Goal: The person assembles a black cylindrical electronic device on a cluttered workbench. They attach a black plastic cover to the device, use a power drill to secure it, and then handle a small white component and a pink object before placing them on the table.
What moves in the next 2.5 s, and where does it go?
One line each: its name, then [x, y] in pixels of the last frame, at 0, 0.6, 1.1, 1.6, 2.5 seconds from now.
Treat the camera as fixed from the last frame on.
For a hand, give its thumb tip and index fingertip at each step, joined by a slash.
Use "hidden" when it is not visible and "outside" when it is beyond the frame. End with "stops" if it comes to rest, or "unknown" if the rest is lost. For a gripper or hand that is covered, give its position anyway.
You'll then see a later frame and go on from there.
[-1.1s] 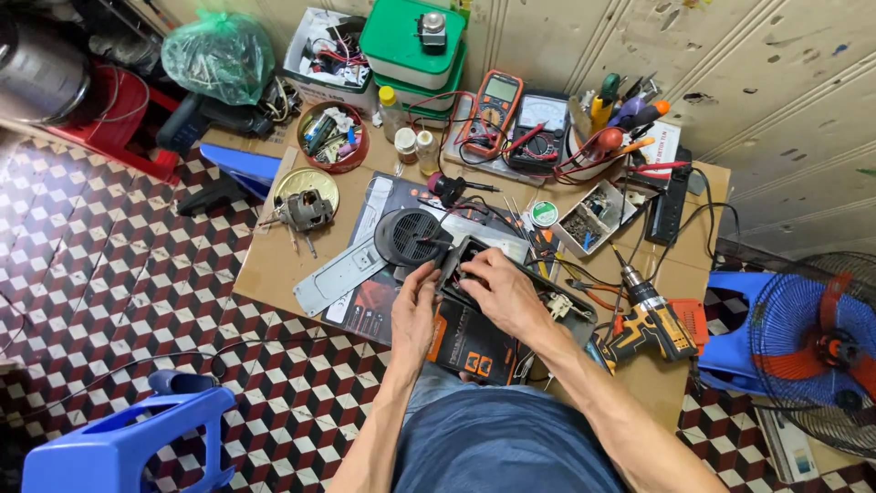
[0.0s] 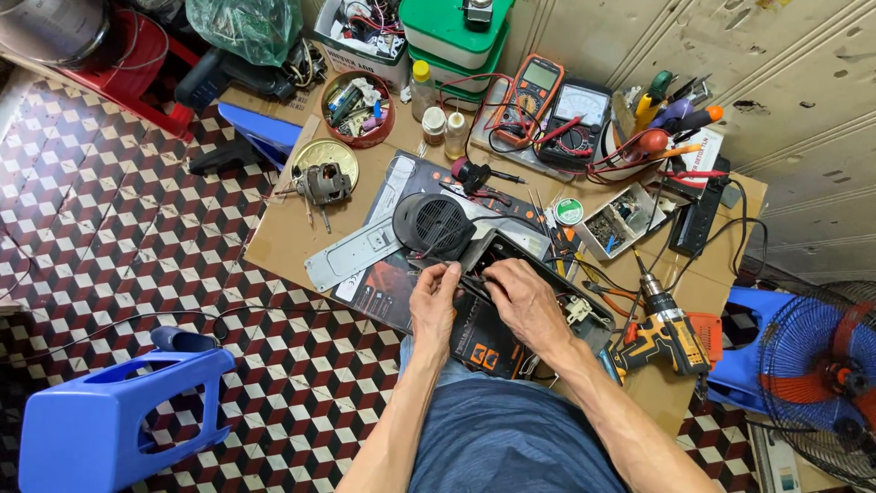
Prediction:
left hand: [454, 267]/[455, 269] [461, 264]/[459, 276] [452, 271]/[452, 276] [454, 270]/[451, 271] [462, 285]/[460, 278]

